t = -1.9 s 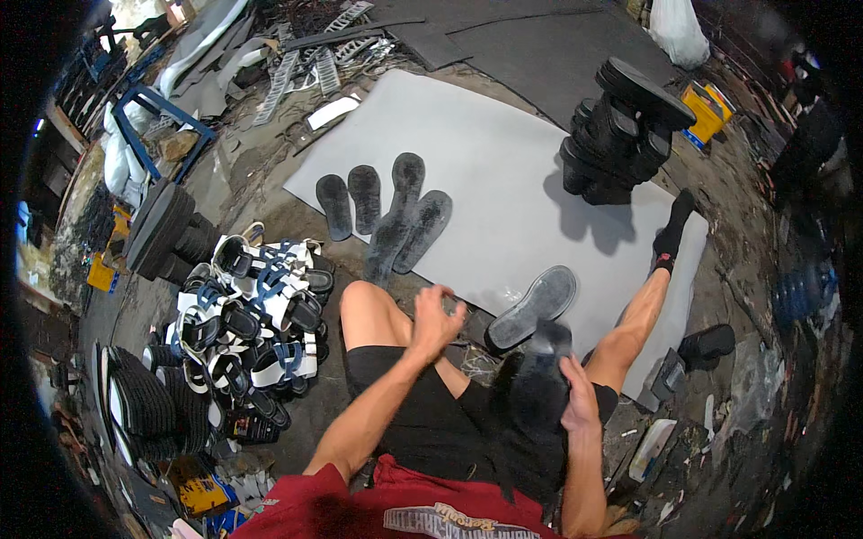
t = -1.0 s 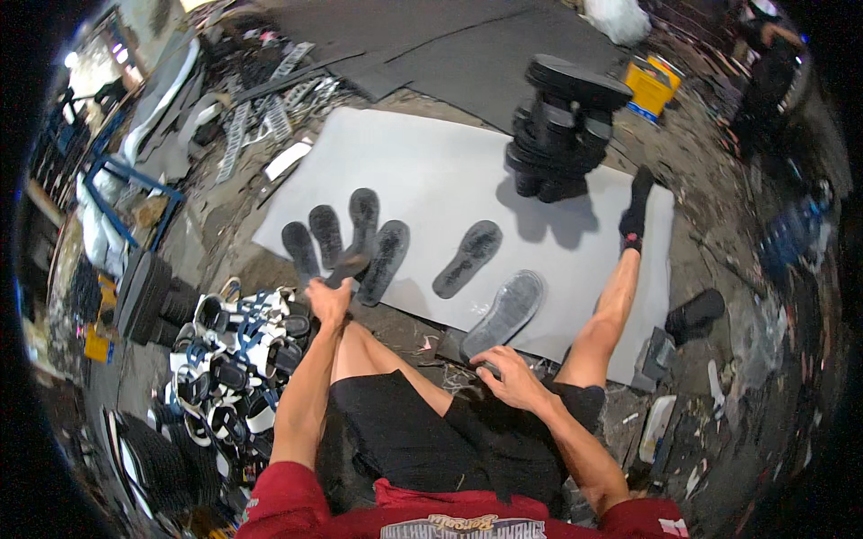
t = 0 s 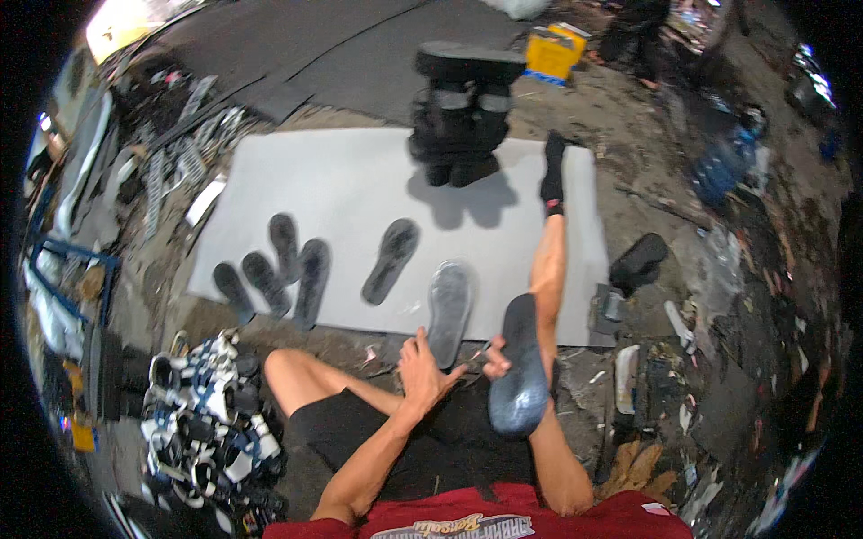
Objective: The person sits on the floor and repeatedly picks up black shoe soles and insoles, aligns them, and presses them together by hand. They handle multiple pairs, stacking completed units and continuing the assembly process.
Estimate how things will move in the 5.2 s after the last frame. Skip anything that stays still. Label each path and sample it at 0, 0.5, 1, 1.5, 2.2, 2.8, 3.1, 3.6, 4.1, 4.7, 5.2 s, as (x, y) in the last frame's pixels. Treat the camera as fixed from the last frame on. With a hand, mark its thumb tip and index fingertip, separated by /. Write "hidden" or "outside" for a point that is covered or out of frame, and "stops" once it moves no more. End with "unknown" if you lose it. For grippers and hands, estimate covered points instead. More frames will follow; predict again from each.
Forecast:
thin black treaded outsole: (519, 368) (485, 393) (442, 392) (407, 411) (382, 412) (370, 421) (356, 402) (480, 419) (473, 420) (474, 418) (452, 425)
thick black and grey midsole: (448, 313) (352, 350) (374, 400) (367, 395) (374, 402) (380, 404) (372, 403) (474, 408) (469, 409) (465, 404) (453, 410)
left hand: (452, 364)/(416, 331) (313, 330)/(305, 288) (292, 374)/(329, 303) (323, 394)/(370, 314) (338, 399)/(385, 319) (357, 385)/(382, 333) (293, 399)/(294, 334) (453, 408)/(505, 419) (447, 409)/(505, 440) (445, 423)/(500, 444) (424, 370)/(465, 348)
right hand: (533, 340)/(501, 345) (508, 362)/(464, 373) (488, 429)/(472, 371) (426, 463)/(433, 419) (418, 461)/(420, 419) (411, 459)/(405, 410) (468, 414)/(473, 380) (526, 350)/(523, 347) (519, 355)/(522, 348) (505, 360)/(512, 348) (471, 383)/(486, 365)

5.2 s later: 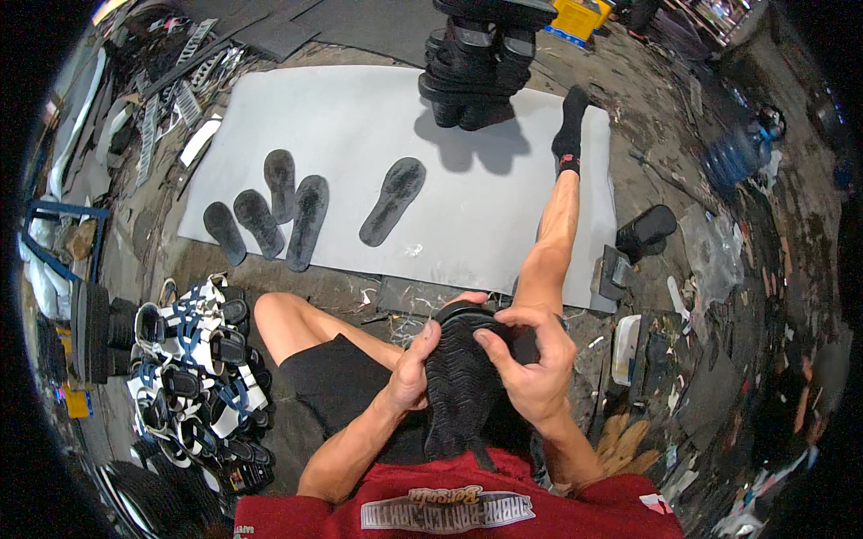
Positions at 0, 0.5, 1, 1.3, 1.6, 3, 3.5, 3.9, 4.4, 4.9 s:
thin black treaded outsole: (462, 381) (464, 387) (450, 392) (449, 408) (435, 381) (430, 271) (430, 255) (456, 268) outside outside
thick black and grey midsole: (458, 364) (464, 379) (449, 395) (448, 411) (434, 384) (429, 275) (429, 258) (456, 271) outside outside
left hand: (431, 317)/(475, 296) (428, 334)/(462, 311) (412, 292)/(416, 323) (430, 284)/(422, 322) (399, 297)/(406, 305) (404, 311)/(400, 304) (409, 307)/(427, 307) (426, 300)/(440, 318) (430, 326)/(428, 329) (418, 323)/(418, 330)
right hand: (481, 335)/(499, 316) (471, 340)/(503, 315) (446, 313)/(447, 324) (451, 308)/(446, 314) (466, 311)/(458, 317) (482, 304)/(467, 310) (484, 293)/(470, 310) (460, 295)/(476, 267) outside (561, 90)/(569, 65)

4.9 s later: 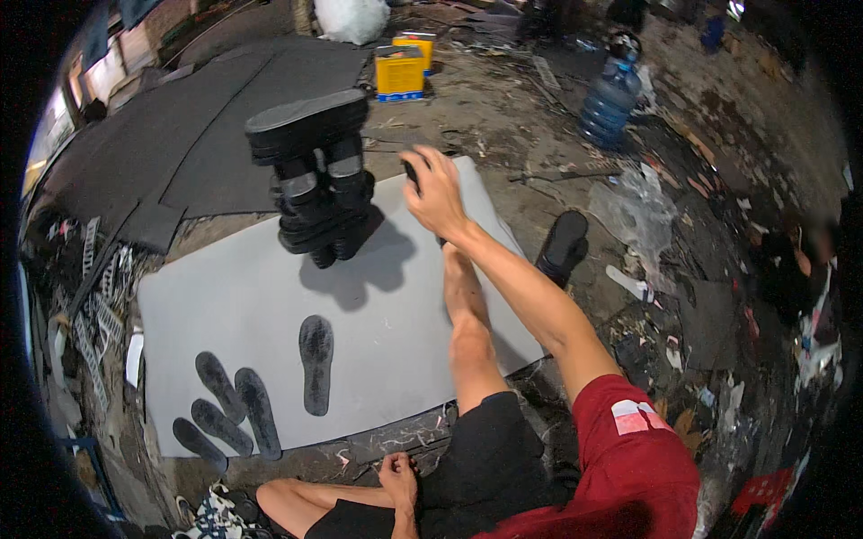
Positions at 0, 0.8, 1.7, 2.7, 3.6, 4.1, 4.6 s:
thin black treaded outsole: (316, 364) (316, 364) (316, 364) (316, 364) (315, 364) (356, 525) (485, 489)
thick black and grey midsole: hidden (536, 186) (378, 356) (383, 372) (383, 372) (383, 372) (382, 363)
stack of thick black midsoles: (562, 247) (548, 198) (390, 375) (402, 412) stops
left hand: (401, 453)/(405, 458) (396, 454)/(395, 457) (387, 418)/(383, 419) (411, 436)/(411, 439) (330, 390)/(302, 390) (381, 478)/(378, 472) (398, 411)/(346, 397)
right hand: (410, 183)/(405, 153) (533, 205)/(534, 214) (384, 372)/(376, 383) (458, 446)/(464, 448) (425, 481)/(416, 477) (459, 469)/(423, 416) (505, 435)/(447, 461)

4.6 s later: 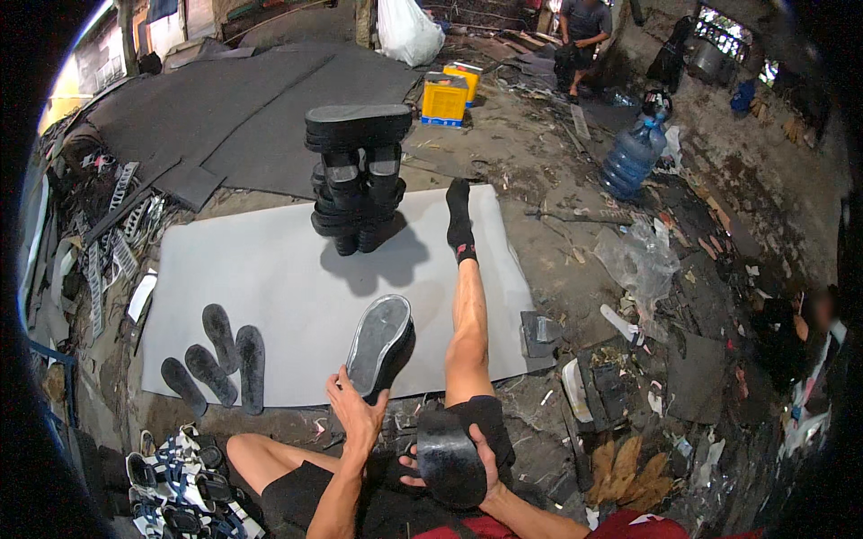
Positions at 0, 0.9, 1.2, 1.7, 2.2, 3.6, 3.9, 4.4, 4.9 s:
thin black treaded outsole: (449, 458) (452, 417) (422, 437) (429, 405) (389, 444) (377, 458) (362, 443) (468, 443) (463, 449)
thick black and grey midsole: (378, 345) (298, 431) (340, 479) (354, 455) (357, 441) (374, 462) (361, 446) (454, 433) (455, 441)
left hand: (383, 391)/(338, 368) (228, 405)/(234, 359) (279, 432)/(298, 409) (276, 409)/(298, 368) (303, 420)/(333, 364) (304, 419)/(316, 391) (290, 466)/(276, 414) (412, 450)/(476, 448) (418, 456)/(479, 474)
right hand: (477, 424)/(419, 437) (464, 404)/(427, 413) (430, 423)/(395, 433) (438, 415)/(420, 392) (394, 495)/(394, 448) (395, 476)/(397, 422) (446, 432)/(439, 425) (507, 371)/(505, 367) (487, 379)/(490, 369)

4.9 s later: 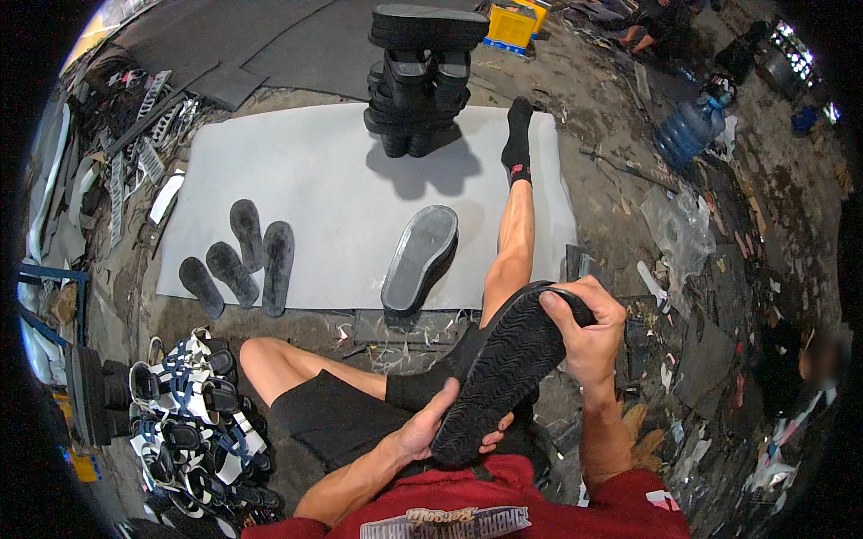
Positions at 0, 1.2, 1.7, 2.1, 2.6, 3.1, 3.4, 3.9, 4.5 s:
thin black treaded outsole: (504, 373) (445, 398) (445, 399) (458, 403) (449, 425) (434, 383) (418, 380) (413, 340) (435, 276)
thick black and grey midsole: (495, 364) (440, 389) (442, 392) (458, 399) (450, 425) (434, 386) (417, 383) (413, 344) (434, 279)
left hand: (453, 376)/(510, 404) (448, 366)/(469, 323) (460, 358)/(472, 329) (454, 335)/(447, 337) (436, 313)/(431, 330) (395, 333)/(403, 343) (366, 363)/(386, 357) (365, 350)/(371, 339) (398, 342)/(395, 332)
right hand: (544, 299)/(547, 289) (471, 352)/(484, 341) (471, 351)/(489, 337) (483, 318)/(468, 333) (444, 317)/(447, 319) (467, 335)/(453, 351) (456, 355)/(445, 359) (459, 369)/(451, 369) (461, 318)/(451, 331)

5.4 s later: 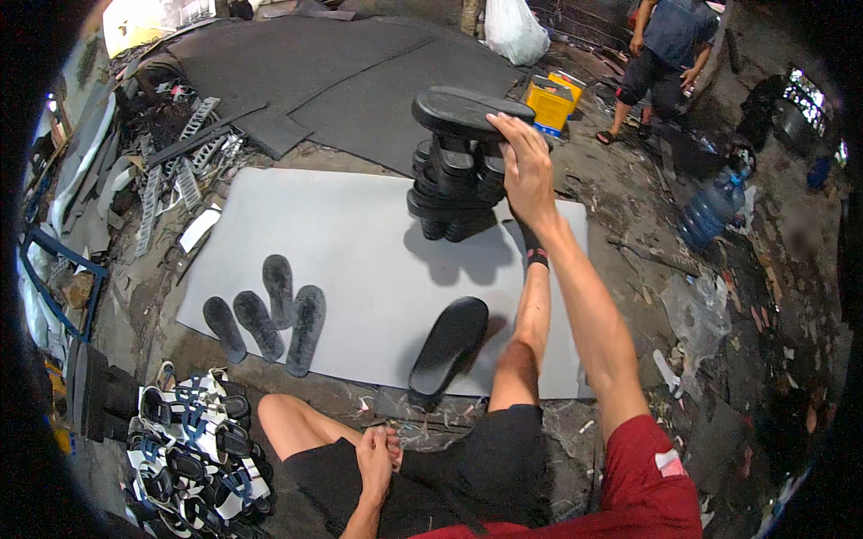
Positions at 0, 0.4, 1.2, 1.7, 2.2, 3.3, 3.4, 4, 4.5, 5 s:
thin black treaded outsole: (475, 119) (468, 163) stops
thin black treaded outsole: (305, 329) (305, 329) (331, 355) (495, 464) (497, 453) (438, 460) (440, 460) (444, 456) (439, 457) (424, 440)
thick black and grey midsole: (475, 108) (467, 155) stops
thick black and grey midsole: (449, 345) (449, 345) (449, 345) (445, 345) (441, 340) (400, 448) (401, 450) (409, 447) (411, 450) (420, 445)
left hand: (380, 427)/(394, 434) (353, 420)/(351, 419) (332, 359)/(327, 355) (442, 390)/(416, 359) (424, 387)/(398, 363) (359, 444)/(401, 357) (371, 445)/(409, 358) (382, 443)/(418, 359) (398, 426)/(420, 374) (321, 433)/(355, 398)
right hand: (505, 149)/(495, 121) (493, 193)/(488, 164) (475, 417)/(475, 401) (524, 449)/(465, 448) (519, 452)/(465, 444) (430, 504)/(452, 461) (428, 503)/(449, 461) (431, 496)/(451, 455) (430, 490)/(444, 446) (514, 436)/(511, 423)

